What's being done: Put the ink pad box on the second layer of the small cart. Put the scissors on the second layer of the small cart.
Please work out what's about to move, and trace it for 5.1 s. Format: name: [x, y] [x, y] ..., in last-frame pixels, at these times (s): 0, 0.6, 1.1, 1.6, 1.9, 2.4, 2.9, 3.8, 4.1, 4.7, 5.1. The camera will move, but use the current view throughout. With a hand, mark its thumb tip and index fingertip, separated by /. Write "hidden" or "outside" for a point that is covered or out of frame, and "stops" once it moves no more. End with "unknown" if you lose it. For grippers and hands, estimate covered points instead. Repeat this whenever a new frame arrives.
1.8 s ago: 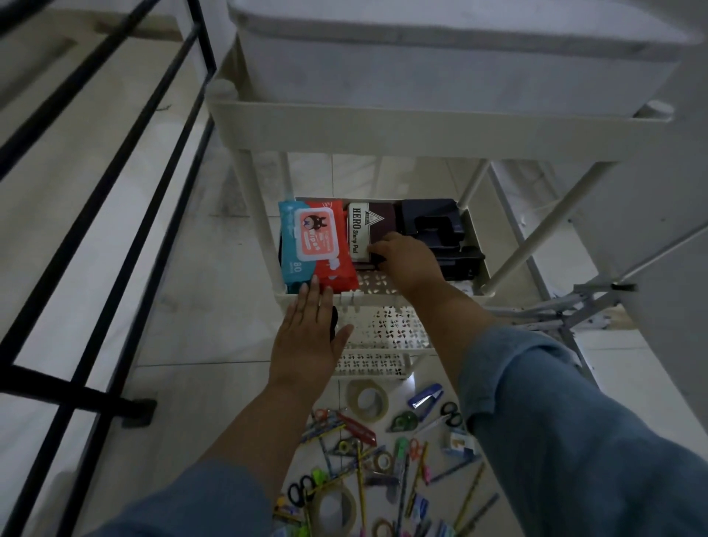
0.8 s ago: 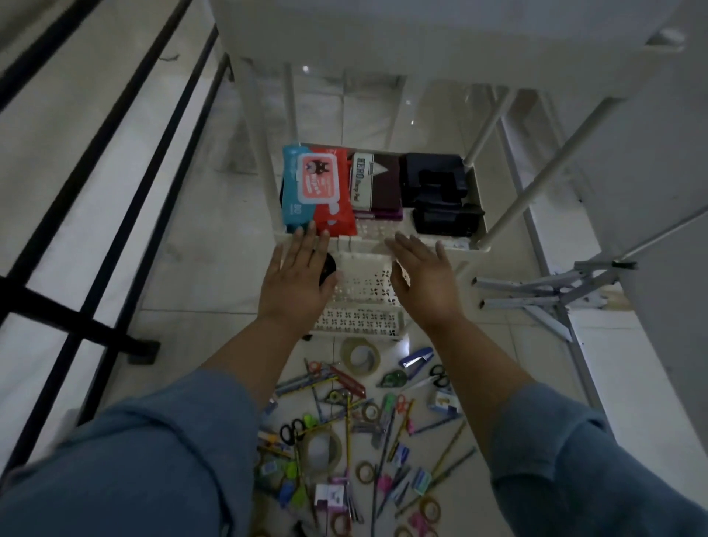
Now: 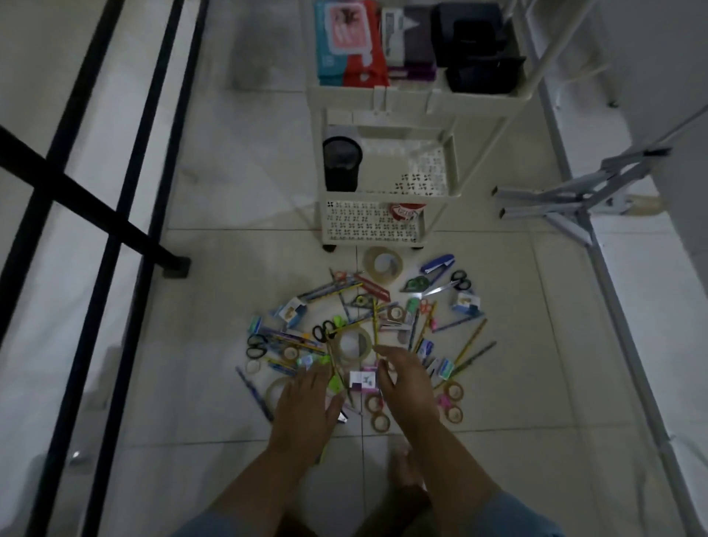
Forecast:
black scissors with yellow-green trim: [260, 345] [260, 345] [257, 344] [258, 334] [241, 333] [318, 326] [340, 324] [339, 314] [347, 309] [350, 225] [382, 134]
black-handled scissors: [327, 330] [327, 330] [318, 329] [324, 323] [341, 313] [349, 307] [343, 321] [344, 312] [353, 309] [362, 231] [393, 148]
red box cutter: [373, 288] [373, 288] [373, 288] [373, 288] [373, 288] [373, 288] [373, 288] [369, 286] [381, 287] [457, 174] [446, 74]
left hand: [344, 386]/[329, 359] [293, 335]/[286, 329] [269, 345]/[244, 352] [262, 330]/[252, 331] [240, 327]/[234, 328] [317, 320]/[311, 311] [342, 312]/[343, 308] [337, 301]/[343, 299] [345, 295]/[349, 294] [345, 193]/[360, 202] [378, 106]/[379, 115]
right hand: [379, 361]/[373, 348] [331, 334]/[328, 327] [317, 331]/[319, 314] [318, 325]/[320, 317] [338, 304]/[338, 306] [354, 309]/[353, 305] [346, 315]/[345, 315] [379, 295]/[381, 291] [384, 297]/[383, 291] [448, 189]/[458, 181] [472, 71]/[467, 49]

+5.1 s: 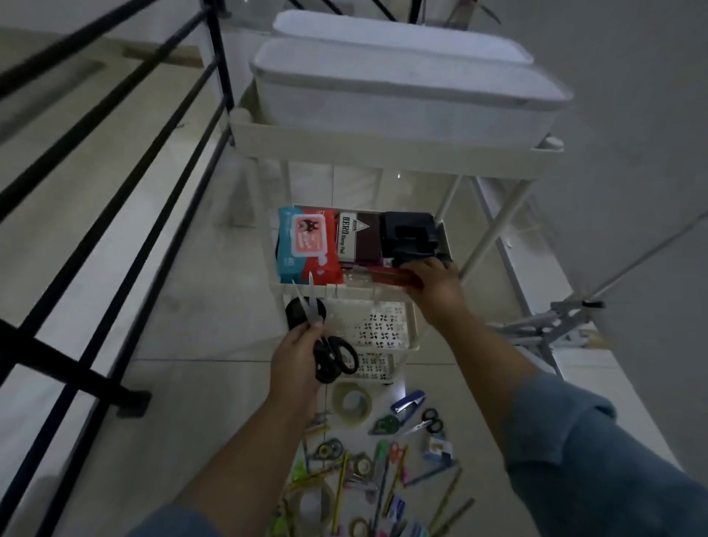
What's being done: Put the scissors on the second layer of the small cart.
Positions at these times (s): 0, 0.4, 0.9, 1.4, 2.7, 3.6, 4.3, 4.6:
black scissors with yellow-green trim: [322, 348] [343, 331] [371, 314] [408, 280] [403, 268] [416, 271] stops
black-handled scissors: [336, 350] [355, 332] [382, 311] [408, 285] [402, 273] [416, 278] stops
red box cutter: [387, 276] [384, 285] [409, 288] [409, 288] [409, 288] [409, 288] hidden hidden
left hand: [321, 321]/[325, 320] [336, 308]/[337, 305] [357, 295]/[366, 294] [380, 273]/[379, 265] [373, 309]/[356, 271] [386, 355]/[369, 319] [352, 488]/[346, 460] [347, 491]/[344, 472]
right hand: [406, 281]/[402, 262] [402, 277]/[394, 267] [392, 282]/[381, 285] [411, 276]/[407, 267] [414, 281]/[392, 253] [416, 353]/[411, 326] [392, 462]/[392, 467] [371, 468]/[385, 457]

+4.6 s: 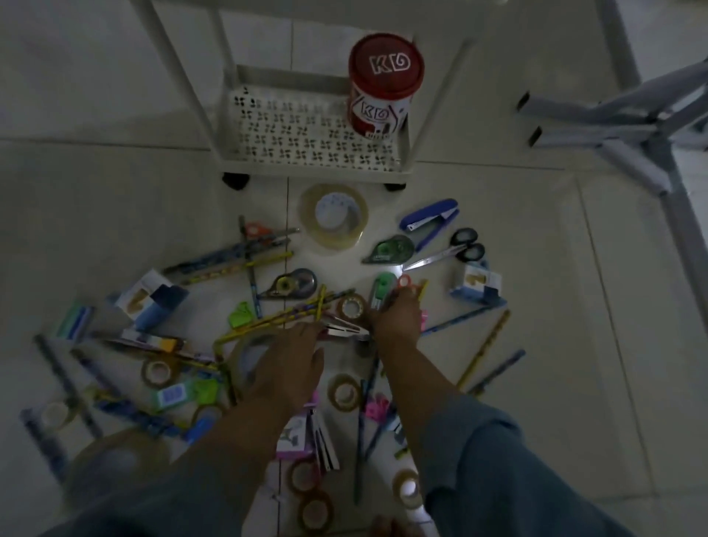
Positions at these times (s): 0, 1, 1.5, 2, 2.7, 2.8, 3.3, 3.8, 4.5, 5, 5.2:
black scissors with blue trim: [458, 248] [460, 247] [460, 258] [452, 210] hidden hidden hidden hidden hidden hidden hidden
green and clear box cutter: [379, 299] [373, 302] [345, 262] [357, 169] hidden hidden hidden hidden hidden hidden hidden
left hand: [323, 341]/[318, 314] [371, 286]/[354, 268] [354, 251]/[332, 243] [357, 192]/[341, 177] unknown
right hand: [365, 310]/[390, 295] [442, 260]/[434, 248] [437, 269]/[420, 253] [508, 112]/[516, 120] unknown

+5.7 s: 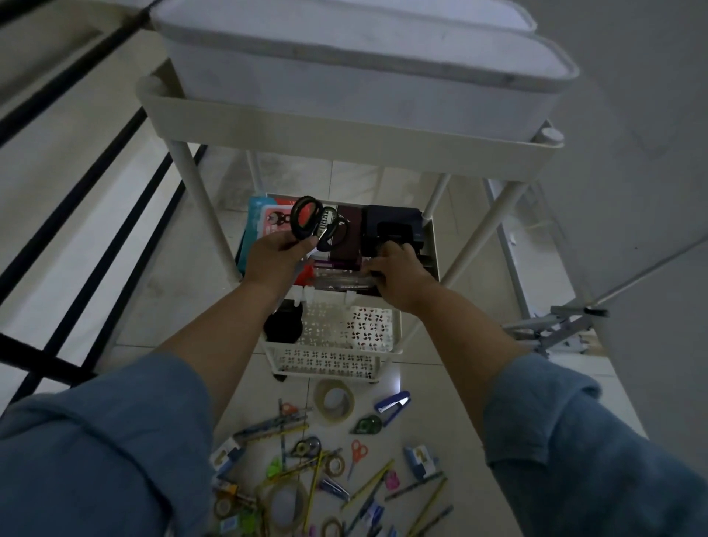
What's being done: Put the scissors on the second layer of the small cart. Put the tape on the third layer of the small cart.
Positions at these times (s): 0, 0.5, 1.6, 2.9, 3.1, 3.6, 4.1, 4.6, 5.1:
black scissors with yellow-green trim: [306, 224] [367, 237] [383, 265] [367, 249] [364, 243] [378, 260] stops
black-handled scissors: [330, 235] [371, 247] [385, 277] stops
black scissors with blue trim: [372, 278] [390, 283] stops
green and clear box cutter: [350, 280] [370, 277] [370, 277] [370, 277] [370, 277] hidden hidden hidden hidden
left hand: [315, 236]/[318, 234] [360, 250]/[360, 243] [385, 292]/[381, 268] [348, 253]/[353, 242] [344, 250]/[351, 235] [357, 267]/[365, 253] [363, 283]/[359, 257] [356, 334]/[338, 285] [310, 438]/[297, 407]
right hand: [379, 272]/[358, 265] [412, 289]/[406, 251] [406, 289]/[401, 256] [409, 283]/[401, 248] [408, 284]/[400, 252] [409, 287]/[399, 259] [389, 293]/[404, 259] [388, 337]/[408, 300] [357, 454]/[356, 440]

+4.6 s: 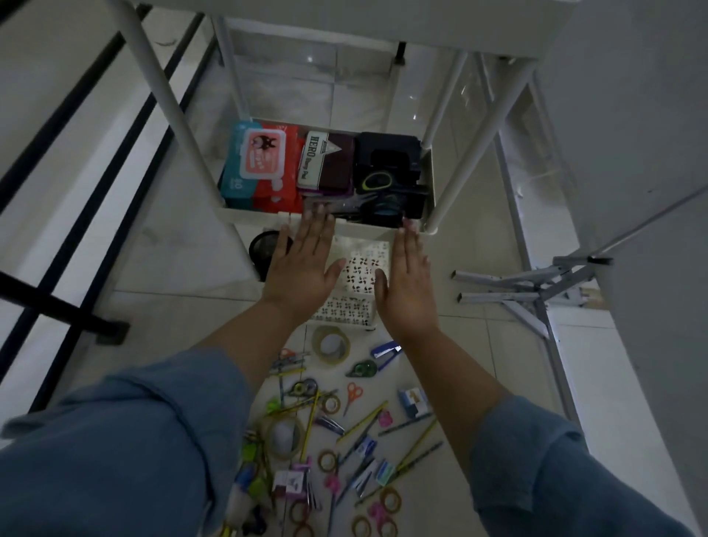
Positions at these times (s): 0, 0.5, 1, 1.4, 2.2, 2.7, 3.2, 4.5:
small orange scissors: [353, 393] [353, 393] [348, 387] [345, 383] [336, 363] [303, 370] [303, 368] [289, 370]
small orange scissors: [288, 357] [288, 357] [288, 357] [288, 357] [297, 349] [293, 354] [301, 362] [303, 345]
left hand: [345, 259]/[328, 212] [302, 367]/[289, 341] [288, 357]/[289, 347] [277, 348]/[280, 335] [288, 349]/[288, 352] [287, 356]/[289, 351] [293, 360]/[299, 353] [283, 354]/[291, 362]
right hand: [379, 265]/[401, 228] [349, 385]/[348, 373] [352, 382]/[360, 380] [347, 386]/[351, 379] [332, 364]/[340, 362] [299, 366]/[300, 365] [304, 366]/[304, 371] [308, 353]/[315, 349]

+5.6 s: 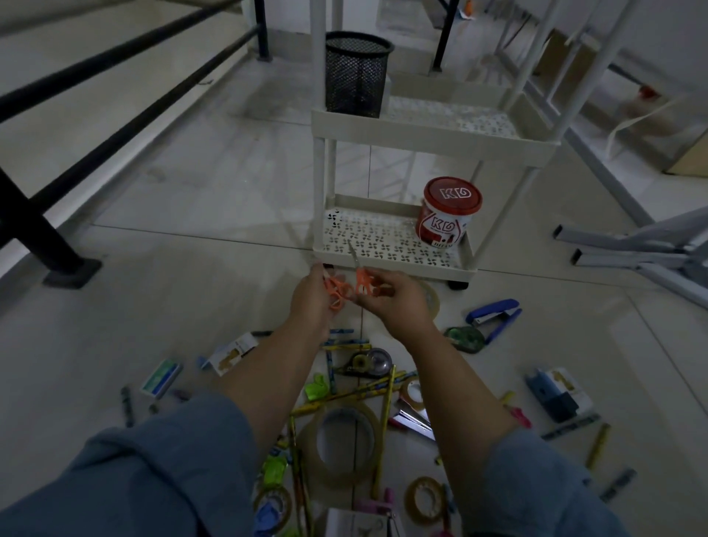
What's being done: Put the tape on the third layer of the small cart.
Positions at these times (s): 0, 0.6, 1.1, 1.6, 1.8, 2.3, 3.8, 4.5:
small orange scissors: [335, 290] [359, 265] outside outside outside outside outside hidden
small orange scissors: [362, 277] [361, 261] outside outside outside outside outside hidden
left hand: [324, 260]/[345, 268] [352, 245]/[366, 246] outside outside outside outside outside [363, 379]/[355, 360]
right hand: [352, 292]/[360, 267] [369, 261]/[364, 256] outside outside outside outside outside [426, 329]/[428, 312]

